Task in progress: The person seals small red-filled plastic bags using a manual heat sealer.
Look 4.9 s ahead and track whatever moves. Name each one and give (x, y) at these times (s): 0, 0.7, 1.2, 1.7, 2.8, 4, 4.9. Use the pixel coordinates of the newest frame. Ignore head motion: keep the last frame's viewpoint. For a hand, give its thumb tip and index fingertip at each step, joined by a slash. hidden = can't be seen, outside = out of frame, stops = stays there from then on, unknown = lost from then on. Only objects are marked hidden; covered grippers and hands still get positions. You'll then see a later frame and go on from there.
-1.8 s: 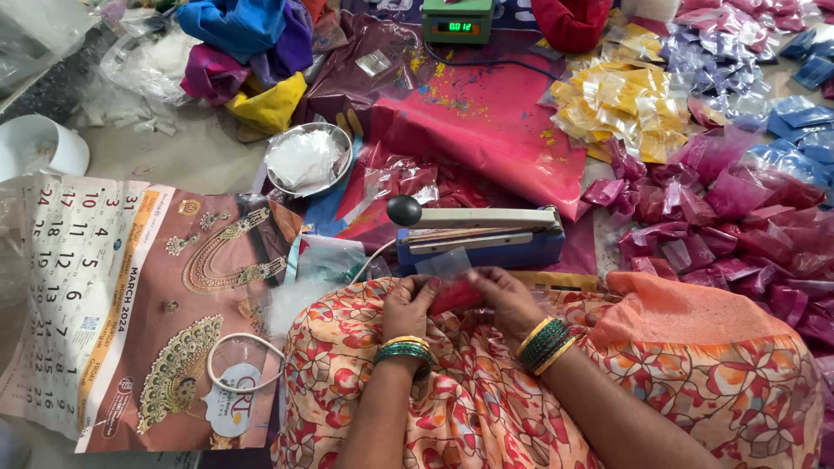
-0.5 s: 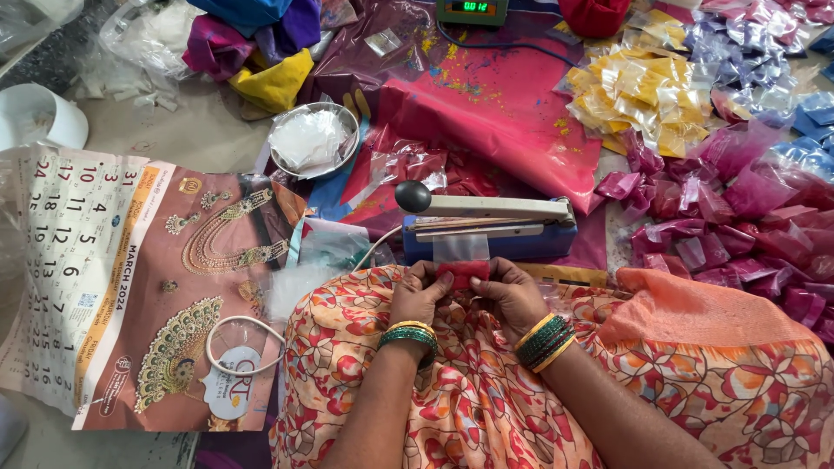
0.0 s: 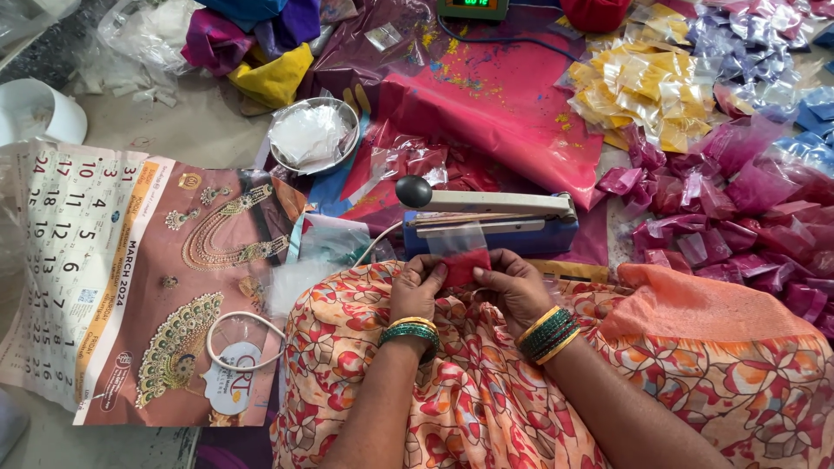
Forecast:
small red-filled plastic bag: (460, 257) (463, 264) (462, 256) (338, 190) hidden hidden hidden
small red-filled plastic bag: hidden hidden hidden hidden (501, 278) (494, 254) (487, 251)
left hand: (442, 260)/(447, 260) (455, 264)/(459, 262) (447, 256)/(454, 259) (352, 207)/(325, 199) (496, 309)/(491, 267) (480, 260)/(487, 255) (474, 255)/(476, 256)
right hand: (479, 269)/(480, 260) (480, 263)/(481, 261) (484, 261)/(481, 255) (525, 247)/(522, 242) (504, 267)/(510, 266) (505, 253)/(502, 253) (510, 243)/(508, 243)

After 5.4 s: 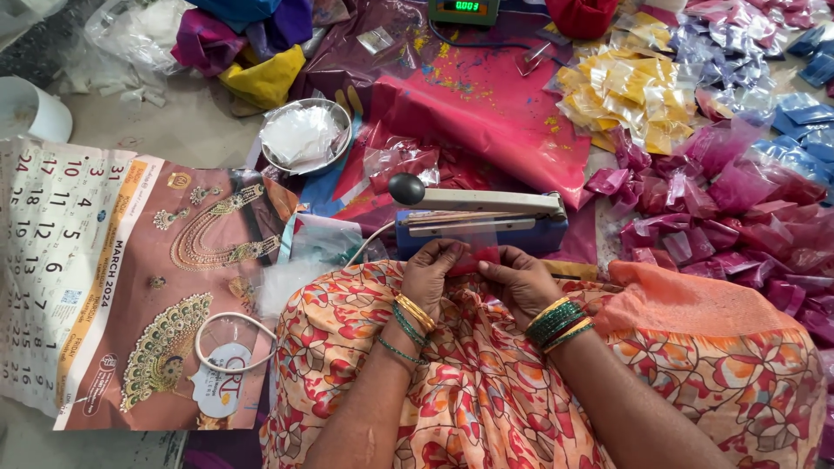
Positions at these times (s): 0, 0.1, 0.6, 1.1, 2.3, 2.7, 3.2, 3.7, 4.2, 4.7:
small red-filled plastic bag: (474, 254) (469, 251) (459, 256) (475, 246) (485, 249) (485, 250) (484, 249) (463, 260) (478, 265) (457, 275)
left hand: (456, 247)/(459, 245) (454, 246)/(457, 245) (372, 214)/(366, 215) (441, 151)/(405, 142) (432, 188)/(404, 171) (440, 190)/(405, 180) (415, 276)/(407, 264) (448, 259)/(447, 254) (467, 266)/(466, 264) (440, 263)/(441, 265)
right hand: (484, 262)/(483, 255) (482, 265)/(480, 257) (474, 265)/(472, 263) (487, 246)/(484, 244) (539, 251)/(498, 261) (519, 243)/(495, 254) (498, 251)/(494, 254) (482, 267)/(478, 264) (485, 265)/(487, 261) (485, 270)/(483, 271)

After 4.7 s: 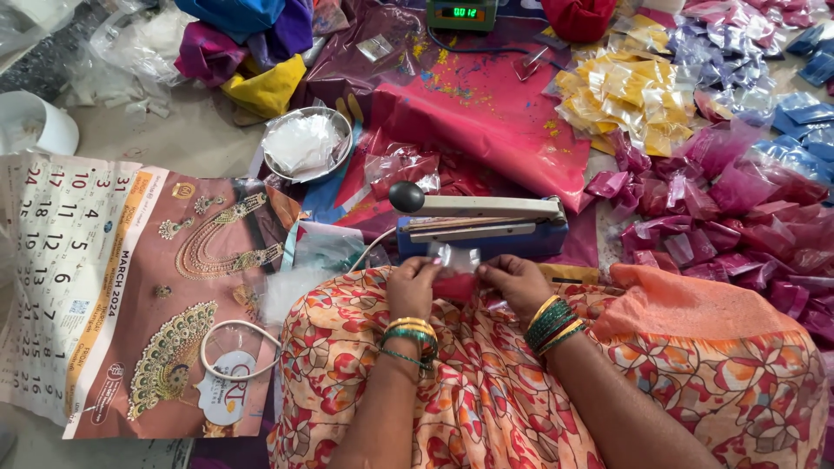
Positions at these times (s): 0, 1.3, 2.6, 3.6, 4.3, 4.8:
small red-filled plastic bag: hidden (502, 289) (484, 267) (472, 260) (459, 254) (478, 247)
left hand: (437, 262)/(439, 264) (499, 320)/(497, 279) (475, 270)/(489, 259) (456, 247)/(463, 253) (401, 246)/(375, 241) (431, 165)/(408, 148)
right hand: (482, 268)/(480, 270) (515, 290)/(517, 275) (498, 266)/(502, 262) (475, 272)/(474, 261) (472, 262)/(469, 260) (483, 250)/(482, 248)

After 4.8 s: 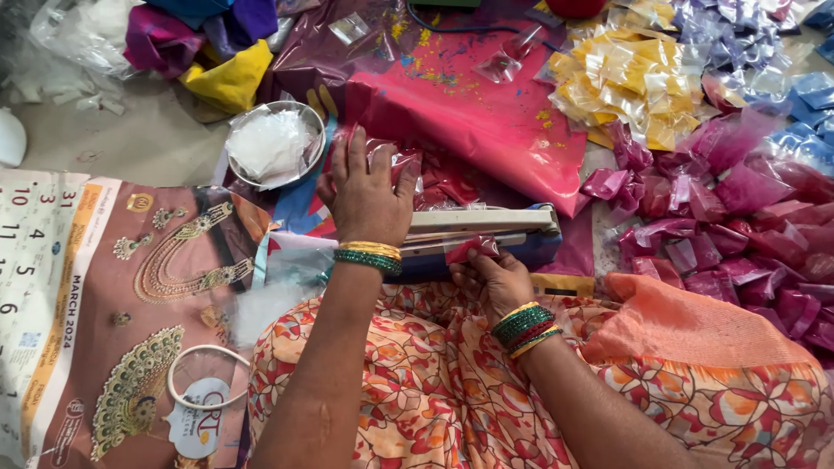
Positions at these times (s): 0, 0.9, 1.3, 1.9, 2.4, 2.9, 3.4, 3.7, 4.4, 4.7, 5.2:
small red-filled plastic bag: (469, 249) (475, 243) (475, 243) (475, 247) (468, 262) (462, 289) (459, 289) (460, 274) (468, 273) (464, 271) (461, 271)
left hand: (414, 166)/(388, 146) (416, 179)/(379, 156) (417, 187)/(378, 158) (386, 284)/(368, 267) (438, 277)/(438, 266) (450, 286)/(450, 282) (445, 281)/(445, 279) (455, 283)/(450, 275) (453, 282)/(453, 276) (452, 277)/(449, 279) (447, 270)/(444, 275)
right hand: (474, 252)/(474, 249) (475, 273)/(487, 251) (475, 280)/(479, 255) (485, 250)/(481, 250) (483, 271)/(480, 262) (473, 291)/(474, 280) (491, 277)/(488, 277) (476, 287)/(474, 279) (477, 290)/(473, 268) (475, 284)/(472, 271) (470, 281)/(469, 274)

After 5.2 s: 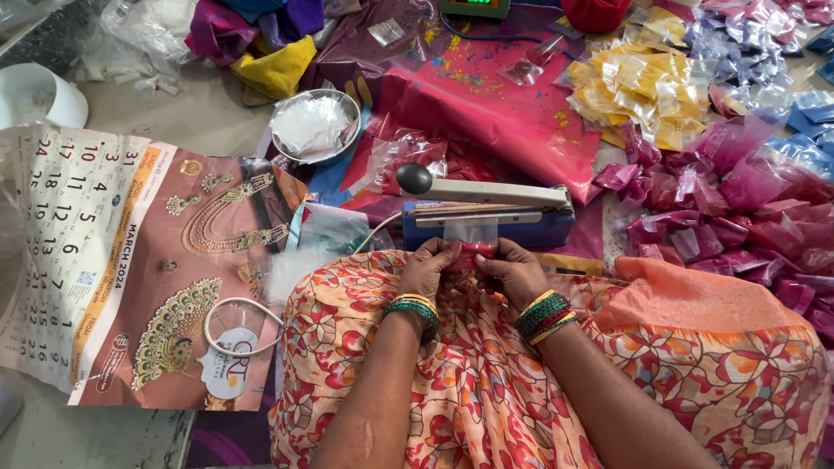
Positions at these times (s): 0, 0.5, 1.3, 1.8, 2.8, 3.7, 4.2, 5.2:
small red-filled plastic bag: (472, 245) (469, 243) (366, 192) (381, 191) stops
small red-filled plastic bag: hidden hidden (525, 272) (525, 272) (503, 261) (495, 247) stops
left hand: (458, 245)/(455, 250) (457, 246)/(456, 242) (365, 185)/(333, 177) (388, 209)/(372, 188) (512, 266)/(508, 244) (487, 248)/(493, 245) (479, 242)/(485, 240) (477, 244)/(483, 244)
right hand: (479, 256)/(478, 250) (490, 241)/(479, 243) (548, 255)/(556, 246) (551, 265)/(547, 261) (510, 247)/(514, 238) (509, 239)/(507, 236) (515, 240)/(515, 238) (523, 225)/(519, 226)

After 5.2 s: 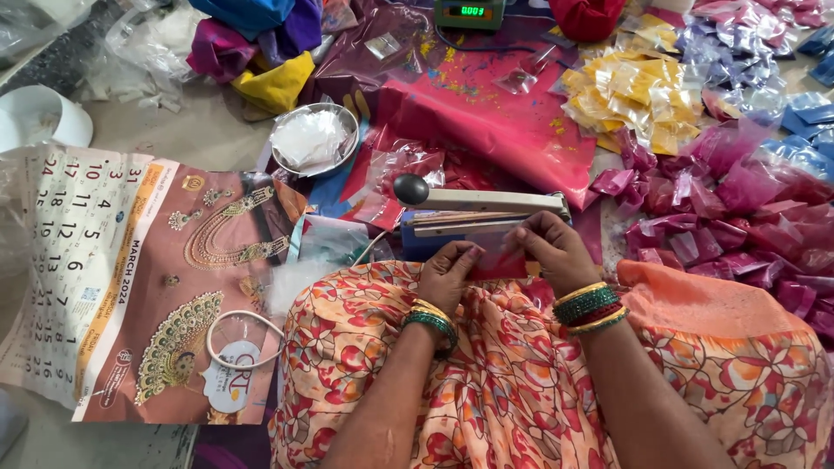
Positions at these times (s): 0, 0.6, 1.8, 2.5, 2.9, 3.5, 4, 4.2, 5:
small red-filled plastic bag: (496, 253) (474, 255) (448, 263) (472, 243) (474, 242) (476, 242) (475, 244) (474, 244) (464, 256)
left hand: (474, 251)/(481, 251) (450, 247)/(445, 248) (445, 171)/(415, 158) (437, 179)/(402, 156) (433, 181)/(404, 166) (439, 185)/(409, 177) (444, 186)/(409, 163) (393, 169)/(357, 143) (449, 252)/(450, 248)
right hand: (520, 232)/(516, 233) (484, 266)/(483, 256) (457, 268)/(454, 262) (483, 246)/(482, 241) (483, 244)/(482, 240) (527, 240)/(494, 247) (508, 237)/(485, 248) (495, 239)/(489, 252) (484, 260)/(481, 256)

